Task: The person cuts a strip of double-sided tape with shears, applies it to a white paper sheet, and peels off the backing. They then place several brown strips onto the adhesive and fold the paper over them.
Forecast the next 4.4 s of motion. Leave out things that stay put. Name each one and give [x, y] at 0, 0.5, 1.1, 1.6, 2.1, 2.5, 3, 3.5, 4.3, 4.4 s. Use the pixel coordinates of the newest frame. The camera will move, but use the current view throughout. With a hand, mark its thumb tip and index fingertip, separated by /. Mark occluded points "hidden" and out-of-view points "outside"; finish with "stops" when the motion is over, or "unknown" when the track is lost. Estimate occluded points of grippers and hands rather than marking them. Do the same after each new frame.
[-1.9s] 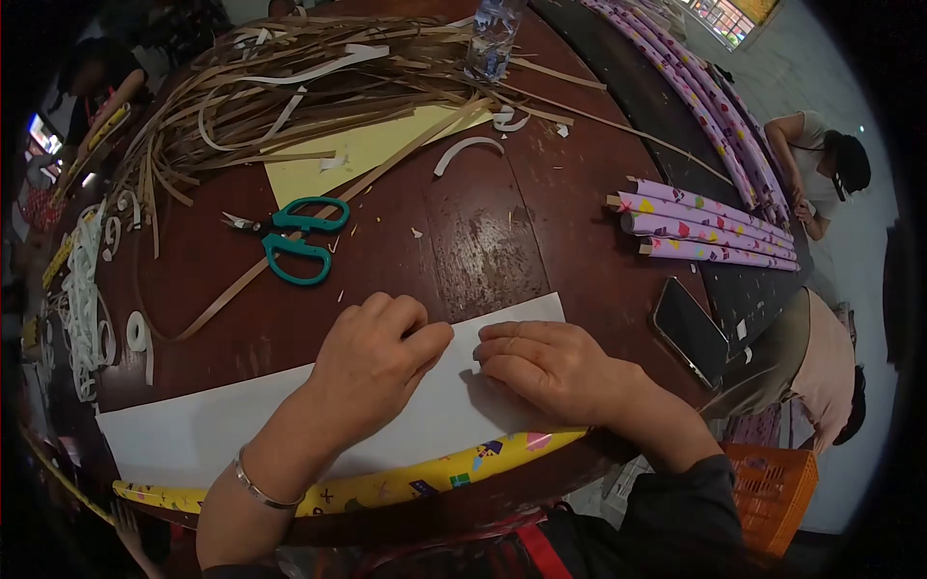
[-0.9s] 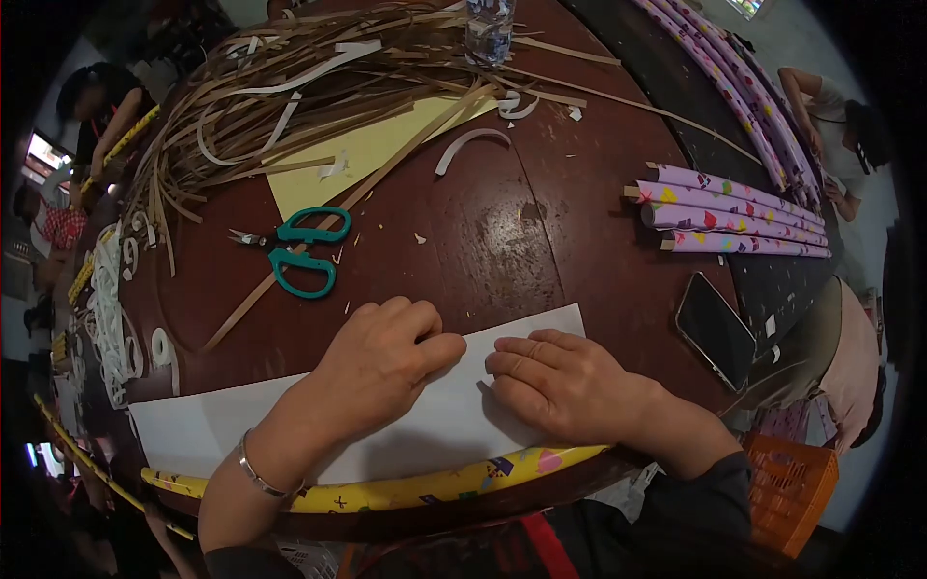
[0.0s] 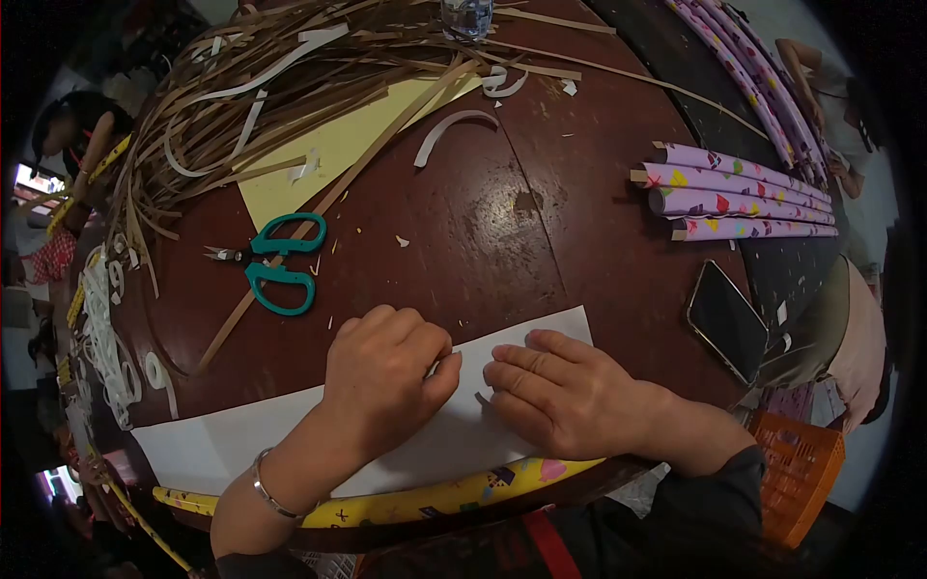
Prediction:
white paper sheet with yellow patterned roll: [413, 452] [411, 452] [408, 454] [405, 440] [421, 456] [412, 457] [389, 448] [380, 450] [346, 465] [347, 469]
long brown strip: [333, 195] [333, 195] [333, 195] [333, 195] [333, 195] [333, 195] [333, 195] [333, 195] [333, 195] [256, 298]
left hand: [445, 357]/[435, 360] [436, 361]/[434, 359] [436, 356]/[428, 359] [371, 360]/[364, 361] [429, 380]/[439, 373] [433, 357]/[438, 350] [423, 344]/[425, 336] [416, 354]/[410, 350] [430, 370]/[426, 352] [434, 373]/[430, 358]
right hand: [512, 414]/[514, 397] [512, 414]/[514, 398] [510, 412]/[514, 397] [513, 411]/[514, 397] [513, 412]/[503, 397] [507, 398]/[510, 384] [551, 327]/[538, 322] [507, 294]/[504, 285] [338, 292]/[324, 267] [295, 292]/[287, 266]

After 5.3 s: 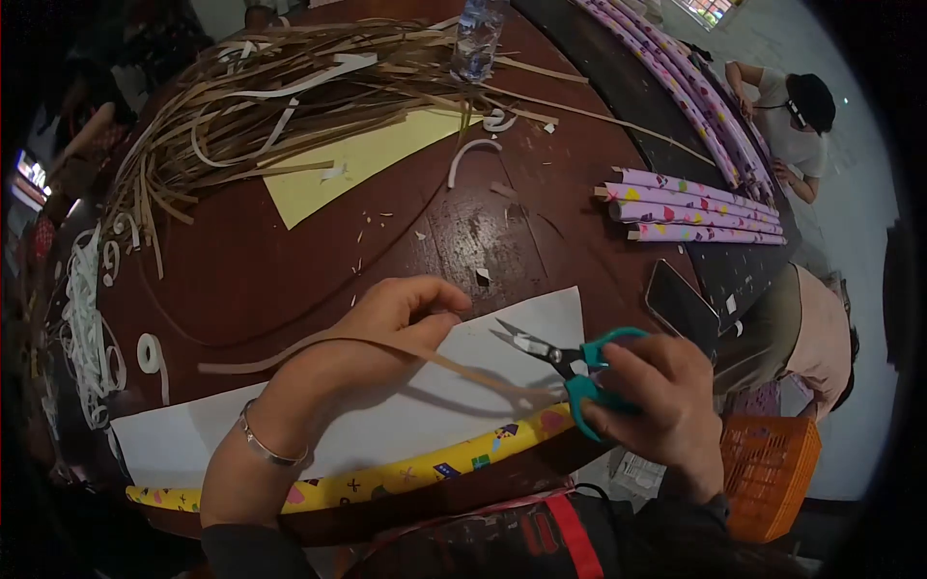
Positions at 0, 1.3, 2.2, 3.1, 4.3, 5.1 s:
teal-handled shears: [579, 369] [556, 376] [550, 379] [549, 380] [559, 374] [555, 373]
white paper sheet with yellow patterned roll: [384, 427] [395, 418] stops
long brown strip: [391, 343] [299, 165] stops
left hand: [452, 325]/[459, 315] [454, 339]/[464, 297] [456, 338]/[471, 296] [455, 337]/[471, 298] stops
right hand: [589, 408]/[603, 355] [566, 409]/[579, 366] [555, 415]/[566, 367] [556, 413]/[564, 369] [569, 411]/[574, 359] [568, 408]/[570, 358]

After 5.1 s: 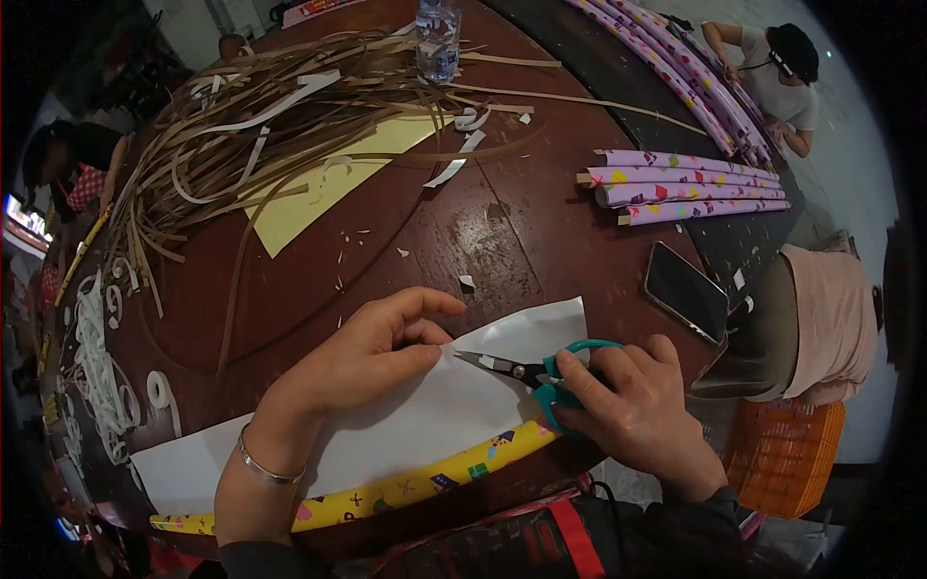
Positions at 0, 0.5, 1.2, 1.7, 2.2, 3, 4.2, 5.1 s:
teal-handled shears: [547, 378] [548, 377] [497, 217] stops
right hand: [567, 411]/[562, 361] [572, 410]/[566, 363] [530, 237]/[517, 204] [505, 382]/[487, 356] [489, 375]/[481, 357] [490, 371]/[486, 355] [503, 374]/[500, 361] [489, 388]/[489, 373]

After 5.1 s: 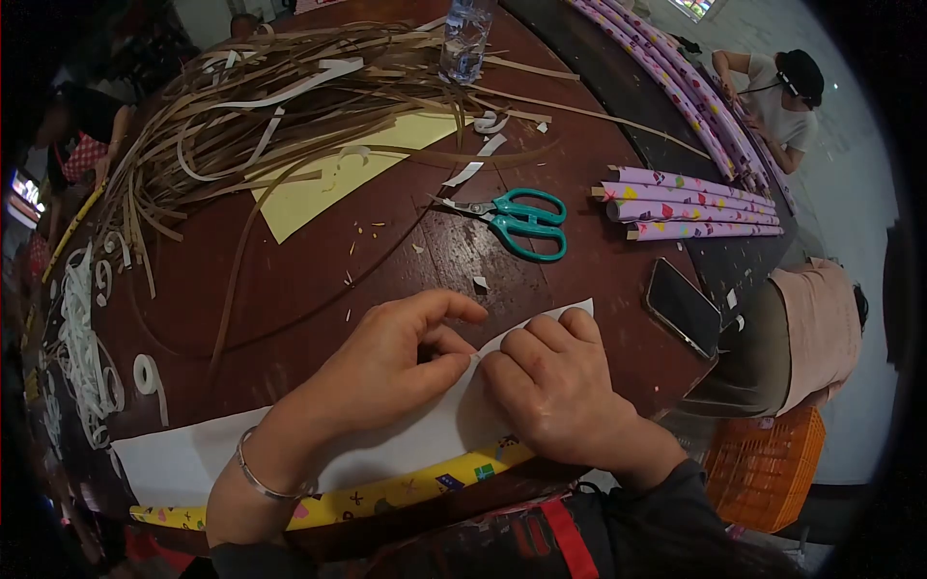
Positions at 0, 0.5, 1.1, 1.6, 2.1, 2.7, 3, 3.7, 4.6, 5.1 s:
white paper sheet with yellow patterned roll: [391, 449] [394, 438] [397, 435] [397, 448] [394, 451] [391, 452] [390, 454] [391, 440] [391, 425] [391, 425]
left hand: [467, 364]/[473, 320] [459, 354]/[473, 312] [457, 348]/[469, 315] [463, 355]/[474, 322] [462, 355]/[472, 321] [462, 356]/[473, 323] [461, 350]/[472, 320] [459, 350]/[469, 314] [422, 300]/[423, 281] [388, 263]/[388, 250]
right hand: [503, 389]/[505, 375] [551, 343]/[553, 323] [522, 389]/[509, 366] [515, 391]/[499, 362] [509, 392]/[508, 371] [517, 396]/[501, 364] [509, 392]/[503, 369] [546, 348]/[548, 330] [598, 267]/[601, 259] [499, 291]/[497, 283]

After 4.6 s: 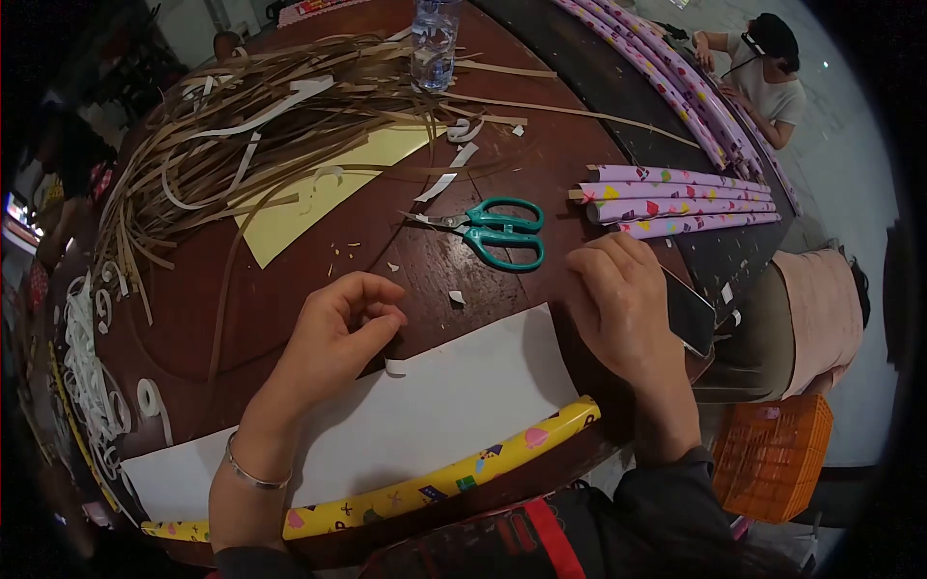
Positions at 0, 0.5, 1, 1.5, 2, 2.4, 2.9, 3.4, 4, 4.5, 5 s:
white paper sheet with yellow patterned roll: [384, 431] [384, 431] [384, 431] [384, 431] [399, 451] [387, 442] [363, 425] stops
long curved brown strip: [275, 345] [275, 345] [275, 345] [275, 345] [275, 345] [275, 345] [275, 345] [275, 345] [275, 345] [310, 294] [214, 364]
small white tape backing scrap: [456, 297] [451, 296] [425, 320] [439, 331] [446, 346] [397, 298] [349, 266] [345, 254] [319, 256] [302, 257] [301, 257]
left hand: [396, 319]/[397, 300] [361, 285]/[362, 271] [415, 333]/[426, 308] [422, 342]/[424, 331] [432, 352]/[434, 350] [381, 313]/[388, 307] [354, 292]/[358, 281] [345, 276]/[350, 264] [304, 262]/[308, 250] [297, 248]/[293, 239] [300, 236]/[279, 213]
right hand: [573, 276]/[575, 268] [475, 304]/[473, 296] [452, 324]/[458, 313] [473, 347]/[483, 325] [503, 385]/[505, 368] [503, 372]/[516, 360] [518, 346]/[524, 331] [546, 327]/[533, 313] [482, 225]/[469, 214] [439, 213]/[421, 201] [361, 258]/[347, 255]

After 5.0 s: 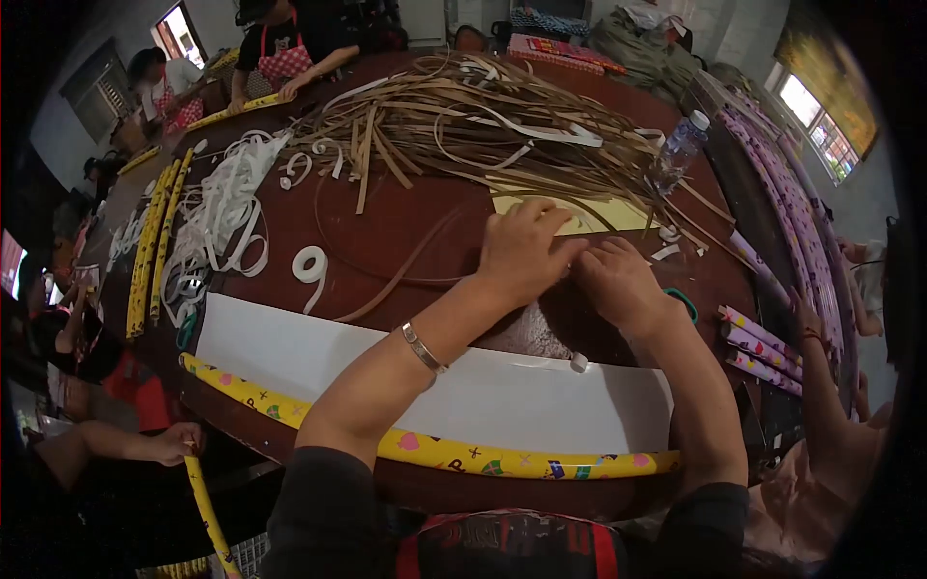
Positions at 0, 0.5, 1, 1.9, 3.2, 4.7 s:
long curved brown strip: [420, 281] [384, 242] [464, 358] [512, 328] [485, 375] [572, 347]
left hand: [579, 238]/[569, 214] [539, 270]/[538, 263] [642, 401]/[639, 383] [631, 395]/[637, 386] [587, 406]/[610, 389] [613, 304]/[606, 307]
right hand: [586, 279]/[577, 271] [706, 339]/[712, 332] [665, 421]/[665, 405] [673, 423]/[683, 408] [685, 392]/[690, 391] [694, 361]/[703, 365]

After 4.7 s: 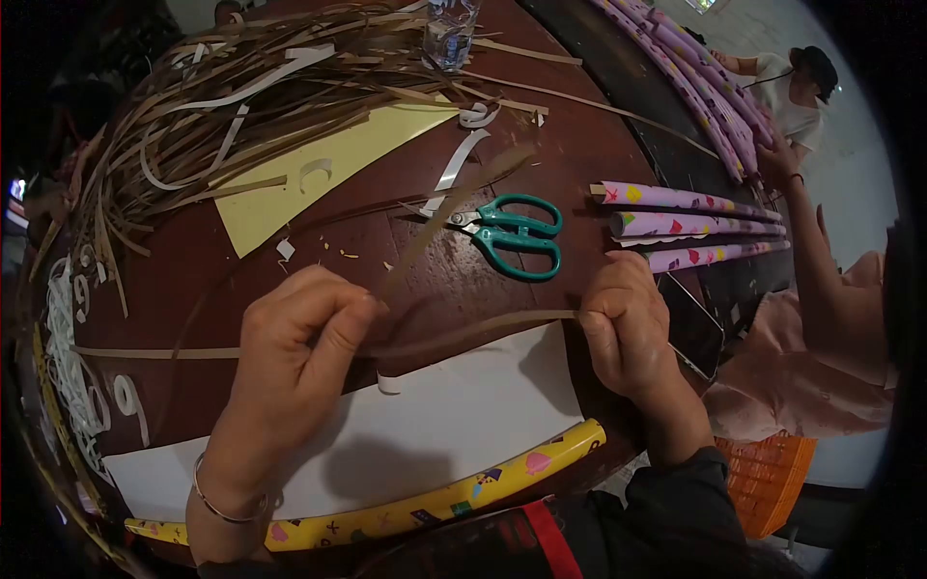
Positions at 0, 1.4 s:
long curved brown strip: [384, 352] [290, 327]
left hand: [370, 310]/[369, 313] [442, 391]/[439, 387]
right hand: [571, 312]/[588, 313] [537, 384]/[558, 328]

